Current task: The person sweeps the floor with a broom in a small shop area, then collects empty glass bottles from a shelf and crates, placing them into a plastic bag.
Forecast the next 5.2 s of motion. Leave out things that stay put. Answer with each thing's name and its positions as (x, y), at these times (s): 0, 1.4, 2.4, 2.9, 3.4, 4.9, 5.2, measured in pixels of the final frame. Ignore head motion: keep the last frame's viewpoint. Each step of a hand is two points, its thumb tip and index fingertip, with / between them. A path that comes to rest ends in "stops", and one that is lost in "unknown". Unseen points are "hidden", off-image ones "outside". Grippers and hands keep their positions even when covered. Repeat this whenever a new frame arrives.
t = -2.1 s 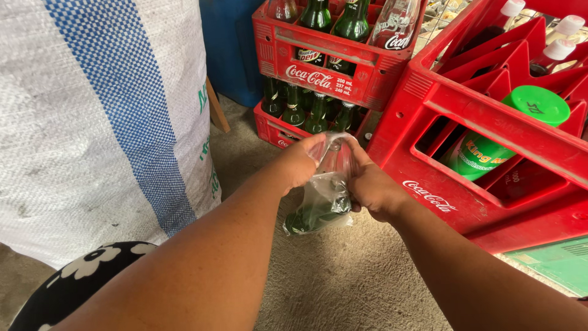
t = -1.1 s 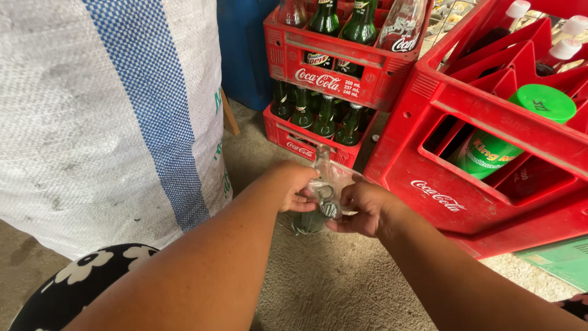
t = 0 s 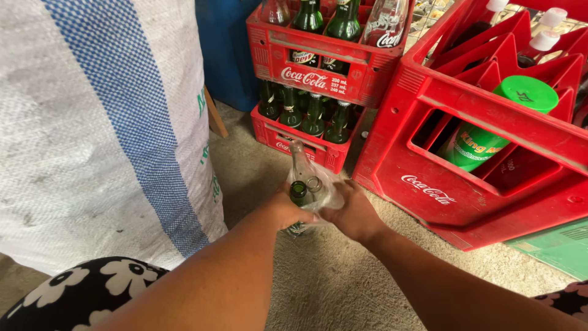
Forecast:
clear plastic bag: (317, 191) (321, 193) (312, 179) (344, 143) (348, 143) (321, 144) (321, 145)
green glass soda bottle: (298, 208) (310, 210) (286, 162) (303, 117) (309, 119) (286, 104) (286, 109)
small clear glass bottle: (313, 195) (315, 189) outside outside outside outside outside
small clear glass bottle: (303, 170) (323, 162) (322, 155) (373, 140) (367, 139) (329, 152) (333, 155)
left hand: (311, 221)/(296, 189) (311, 226)/(309, 200) (298, 167)/(297, 126) (317, 123)/(311, 77) (321, 126)/(310, 87) (309, 111)/(291, 75) (308, 114)/(287, 75)
right hand: (322, 212)/(334, 177) (330, 213)/(328, 181) (495, 5)/(478, 0) outside outside (354, 129)/(338, 114) (339, 144)/(335, 133)

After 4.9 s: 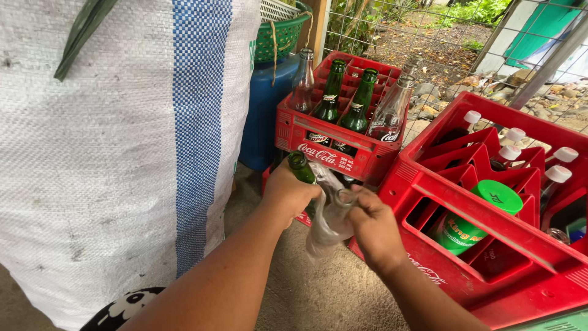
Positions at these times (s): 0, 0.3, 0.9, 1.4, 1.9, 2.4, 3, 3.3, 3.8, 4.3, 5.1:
clear plastic bag: (326, 216) (326, 217) (338, 212) (343, 178) (343, 174) (354, 196) (348, 186) (289, 152) (287, 144) (298, 140) (360, 184)
green glass soda bottle: (306, 186) (305, 189) (301, 212) (308, 186) (307, 183) (316, 182) (385, 139) (412, 77) (393, 54) (376, 82) (376, 82)
small clear glass bottle: (331, 223) (333, 226) (436, 124) (411, 43) (363, 79) (347, 70) stops
left hand: (321, 194)/(312, 167) (320, 195)/(309, 166) (310, 206)/(303, 181) (316, 186)/(303, 166) (315, 185)/(303, 164) (327, 182)/(313, 158) (302, 192)/(299, 189) (274, 188)/(271, 190) (287, 184)/(282, 183) (304, 181)/(296, 174) (357, 190)/(350, 187)
right hand: (350, 209)/(341, 196) (338, 219)/(337, 209) (503, 103)/(489, 109) (441, 20)/(438, 25) (371, 57)/(381, 66) (322, 175)/(322, 166) (411, 118)/(406, 121) (494, 63)/(479, 69) (411, 30)/(416, 28) (409, 77)/(420, 67) (391, 189)/(395, 175)

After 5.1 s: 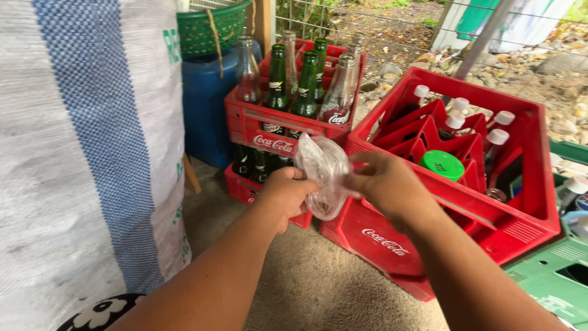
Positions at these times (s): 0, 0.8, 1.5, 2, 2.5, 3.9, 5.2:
clear plastic bag: (322, 175) (376, 189) (363, 237) (348, 318) (330, 285) hidden outside
large red Coca-Cola crate with bottles: (446, 179) (461, 188) (457, 163) (495, 209) (510, 242) hidden (431, 320)
left hand: (320, 181)/(314, 178) (366, 189)/(365, 193) (353, 210)/(362, 214) (332, 271)/(331, 286) (309, 253)/(319, 267) unknown
right hand: (351, 176)/(354, 161) (400, 167)/(413, 169) (390, 223)/(407, 228) outside/(425, 330) outside unknown

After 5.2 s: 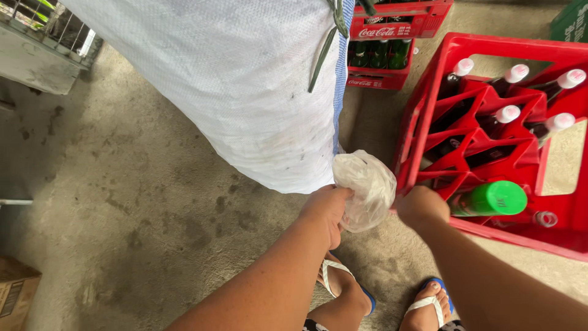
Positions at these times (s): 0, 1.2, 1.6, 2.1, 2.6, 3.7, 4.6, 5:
clear plastic bag: (365, 190) (432, 174) (100, 104) outside outside outside outside outside
large red Coca-Cola crate with bottles: (501, 147) (356, 130) stops
left hand: (350, 189)/(350, 187) (351, 207)/(385, 177) unknown
right hand: (401, 197)/(411, 205) (576, 79)/(438, 101) outside/(165, 30) outside outside outside outside outside

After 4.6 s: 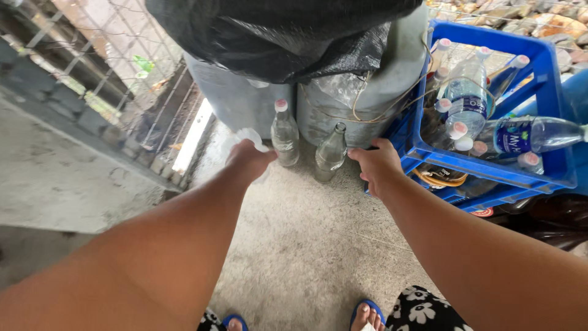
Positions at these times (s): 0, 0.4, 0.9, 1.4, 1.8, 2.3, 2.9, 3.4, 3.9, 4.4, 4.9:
clear plastic bag: (246, 142) (250, 126) (273, 131) (280, 137) outside hidden hidden hidden hidden hidden hidden
large clear bottle with white cap: (285, 136) (287, 163) (294, 163) (314, 181) (512, 221) hidden hidden hidden hidden hidden hidden
large clear uncapped Coca-Cola bottle: (331, 154) (333, 181) (336, 183) (381, 204) outside hidden hidden hidden hidden hidden hidden
left hand: (277, 153)/(253, 149) (297, 134)/(272, 127) (302, 140)/(291, 138) (313, 149)/(301, 158) outside/(537, 95) unknown
right hand: (350, 153)/(371, 144) (331, 159)/(347, 141) (337, 164)/(340, 162) (405, 171)/(406, 173) unknown

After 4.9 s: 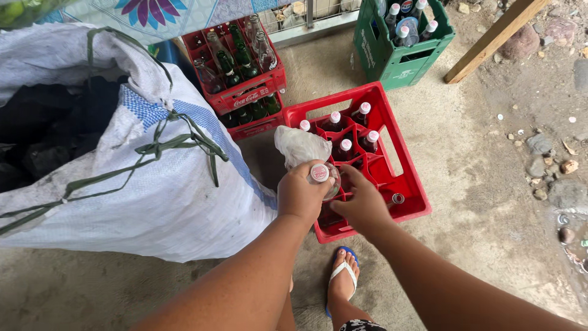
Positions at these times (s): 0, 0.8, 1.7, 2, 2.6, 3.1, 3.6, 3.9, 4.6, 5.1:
clear plastic bag: (301, 146) (279, 179) (317, 187) (337, 212) (474, 178) (452, 103) (482, 20) (463, 23) (385, 59) (379, 68)
large clear bottle with white cap: (325, 180) (329, 194) hidden hidden hidden hidden hidden hidden (368, 118) (368, 118)
large clear uncapped Coca-Cola bottle: (356, 174) (342, 168) stops
left hand: (332, 180)/(323, 165) (310, 197)/(288, 172) (310, 191)/(303, 185) (330, 209)/(331, 203) (465, 182)/(394, 150) (462, 88)/(442, 87) (489, 8)/(469, 20) (467, 10)/(450, 25) (381, 60)/(377, 68) (373, 67)/(369, 73)
right hand: (333, 206)/(343, 169) (325, 212)/(326, 183) (342, 174)/(331, 172) (361, 199)/(341, 186) (527, 165)/(479, 164) (513, 82)/(477, 89) outside/(530, 16) outside/(498, 12) (392, 23)/(398, 27) (373, 21)/(384, 27)

